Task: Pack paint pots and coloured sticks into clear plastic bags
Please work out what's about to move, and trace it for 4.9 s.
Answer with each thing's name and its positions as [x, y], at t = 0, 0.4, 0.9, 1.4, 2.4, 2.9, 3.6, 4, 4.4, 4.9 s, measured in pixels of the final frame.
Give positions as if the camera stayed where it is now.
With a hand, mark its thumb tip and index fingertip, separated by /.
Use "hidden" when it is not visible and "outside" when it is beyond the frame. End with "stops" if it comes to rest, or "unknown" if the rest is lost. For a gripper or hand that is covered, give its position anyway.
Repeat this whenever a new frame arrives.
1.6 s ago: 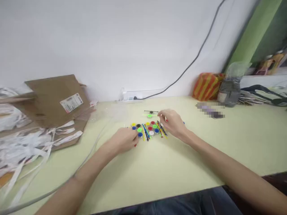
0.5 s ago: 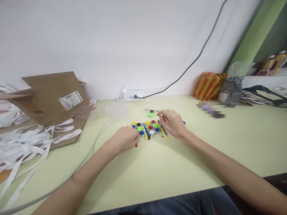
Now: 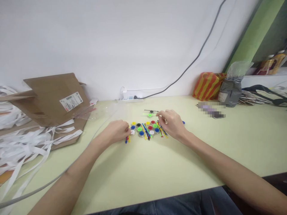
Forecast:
red round plastic disc: [127, 139] [122, 139] [114, 139] [114, 139] [116, 122] [117, 115] [140, 125] [143, 126] stops
red arrow stick: hidden [125, 133] [125, 133] [125, 133] [125, 133] [125, 136] [145, 116] [147, 124] [144, 123] [140, 122]
left hand: [128, 131]/[123, 137] [126, 132]/[117, 137] [121, 129]/[112, 134] [126, 134]/[118, 136] [124, 121]/[129, 121] [122, 115]/[122, 112] [144, 128]/[141, 126] [145, 129]/[140, 130] [143, 126]/[139, 130] [143, 125]/[142, 127]
right hand: [161, 117]/[157, 118] [161, 117]/[157, 118] [161, 118]/[157, 119] [160, 118]/[157, 119] [136, 135]/[133, 132] [127, 129]/[126, 132] [150, 119]/[149, 120] [146, 122]/[146, 124] [144, 122]/[144, 123] [145, 122]/[143, 123]

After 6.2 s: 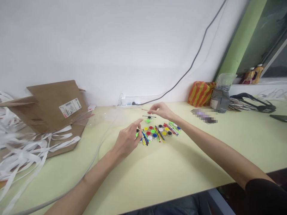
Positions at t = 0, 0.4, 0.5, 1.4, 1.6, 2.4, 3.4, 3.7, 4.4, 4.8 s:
red round plastic disc: [149, 113] [146, 122] [147, 122] stops
red arrow stick: [148, 111] [146, 121] [146, 120] stops
yellow round plastic disc: [132, 130] [132, 130] [132, 130] [132, 130] [132, 130] hidden hidden hidden hidden [129, 124]
yellow arrow stick: [128, 142] [128, 142] [128, 142] [128, 142] [128, 142] [128, 142] [128, 142] [128, 142] [130, 143] [129, 127]
left hand: [140, 130]/[143, 120] [137, 130]/[144, 124] [137, 130]/[144, 124] [125, 126]/[129, 127] [123, 128]/[126, 130] [126, 124]/[126, 123] [119, 129]/[123, 127] [120, 130]/[122, 129] [120, 129]/[121, 127] [129, 127]/[130, 127]
right hand: [148, 113]/[149, 115] [146, 121]/[147, 122] [147, 121]/[147, 121] [151, 122]/[153, 123] [144, 126]/[147, 126] [127, 121]/[127, 122] [129, 137]/[125, 137] [129, 136]/[125, 138] [128, 138]/[126, 137] [131, 127]/[134, 128]

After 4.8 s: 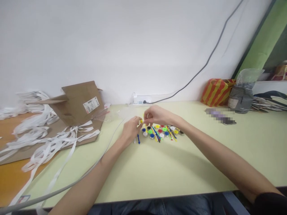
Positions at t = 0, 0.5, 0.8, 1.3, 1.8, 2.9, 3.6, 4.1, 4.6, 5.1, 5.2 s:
yellow round plastic disc: [141, 121] [153, 128] [154, 128] [154, 125] [152, 125] [154, 124] [154, 125] [155, 122] [161, 118] [159, 120] [159, 119]
yellow arrow stick: [144, 122] [166, 123] [157, 124] [157, 123] [156, 123] [155, 122] [154, 124] [155, 120] [161, 117] stops
left hand: [141, 123]/[142, 123] [158, 132]/[152, 132] [156, 129]/[153, 129] [159, 128]/[157, 127] [158, 127]/[156, 129] [155, 123]/[157, 127] [157, 124]/[157, 126] [158, 127]/[159, 125] [146, 120]/[147, 115] [146, 121]/[147, 116] [143, 120]/[144, 115]
right hand: [145, 123]/[148, 124] [162, 121]/[163, 121] [158, 127]/[155, 127] [159, 125]/[158, 128] [160, 127]/[155, 127] [159, 127]/[154, 124] [158, 128]/[153, 126] [158, 123]/[156, 124] [162, 117]/[162, 117] [162, 120]/[160, 119] [161, 119]/[160, 118]

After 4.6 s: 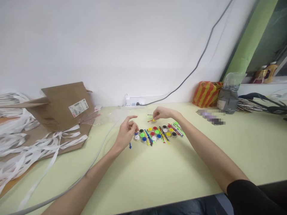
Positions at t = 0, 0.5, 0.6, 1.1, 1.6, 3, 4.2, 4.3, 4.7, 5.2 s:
blue round plastic disc: [136, 133] [136, 133] [136, 133] [136, 133] [135, 130] [125, 122] [131, 120] [134, 122] stops
blue arrow stick: [130, 145] [130, 145] [130, 145] [130, 145] [130, 145] [126, 144] [138, 113] [139, 114] [137, 117] [137, 119]
left hand: [137, 124]/[138, 118] [137, 124]/[139, 119] [134, 123]/[136, 118] [127, 127]/[129, 129] [127, 125]/[131, 125] [126, 125]/[125, 128] [132, 123]/[129, 127] [135, 125]/[133, 129] stops
right hand: [155, 120]/[155, 120] [155, 123]/[153, 122] [154, 122]/[153, 121] [140, 128]/[139, 128] [139, 129]/[135, 131] [130, 138]/[130, 142] [142, 112]/[138, 115] [138, 113]/[138, 115] [132, 118]/[134, 119] [132, 119]/[135, 120]

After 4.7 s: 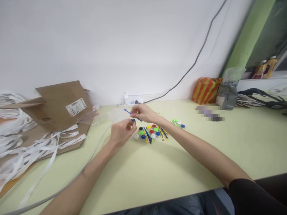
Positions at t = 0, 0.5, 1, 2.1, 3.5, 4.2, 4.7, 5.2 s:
blue round plastic disc: [133, 121] [133, 120] [134, 120] [135, 121] [132, 119] [150, 122] hidden hidden
blue arrow stick: [133, 115] [133, 117] [135, 119] [136, 121] [133, 118] [149, 120] hidden hidden
white round plastic disc: [136, 137] [136, 137] [136, 137] [136, 137] [136, 137] [136, 137] [136, 137] [132, 127]
left hand: [134, 124]/[132, 128] [134, 123]/[131, 127] [134, 123]/[136, 121] [138, 123]/[139, 123] [135, 123]/[135, 120] [126, 123]/[131, 121] [130, 132]/[123, 135] [128, 123]/[126, 131]
right hand: [130, 116]/[132, 117] [131, 118]/[133, 119] [131, 120]/[136, 118] [136, 124]/[140, 123] [135, 120]/[135, 120] [151, 121]/[150, 121] [146, 121]/[144, 121] [134, 135]/[135, 136]

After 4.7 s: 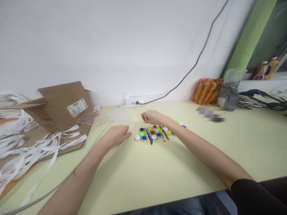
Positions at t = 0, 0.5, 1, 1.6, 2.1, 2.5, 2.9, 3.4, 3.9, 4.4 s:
white round plastic disc: [137, 138] [133, 128] [129, 118] [124, 119] [125, 118] [130, 118] [135, 119] [132, 118] [131, 117] hidden
white arrow stick: [123, 143] [123, 143] [123, 143] [122, 142] [124, 144] [129, 131] [134, 115] [133, 116] [131, 115] hidden
left hand: [131, 133]/[124, 136] [130, 124]/[127, 132] [130, 116]/[132, 118] [126, 118]/[124, 117] [128, 118]/[126, 115] [129, 118]/[129, 116] [136, 120]/[137, 119] [135, 119]/[137, 119] [133, 118]/[135, 120] [132, 117]/[133, 120]
right hand: [147, 121]/[145, 122] [135, 135]/[136, 137] [131, 117]/[130, 115] [129, 139]/[127, 141] [131, 138]/[132, 142] [130, 116]/[127, 119] [134, 115]/[131, 117] [135, 115]/[133, 117] [135, 115]/[128, 115] [132, 117]/[126, 118]

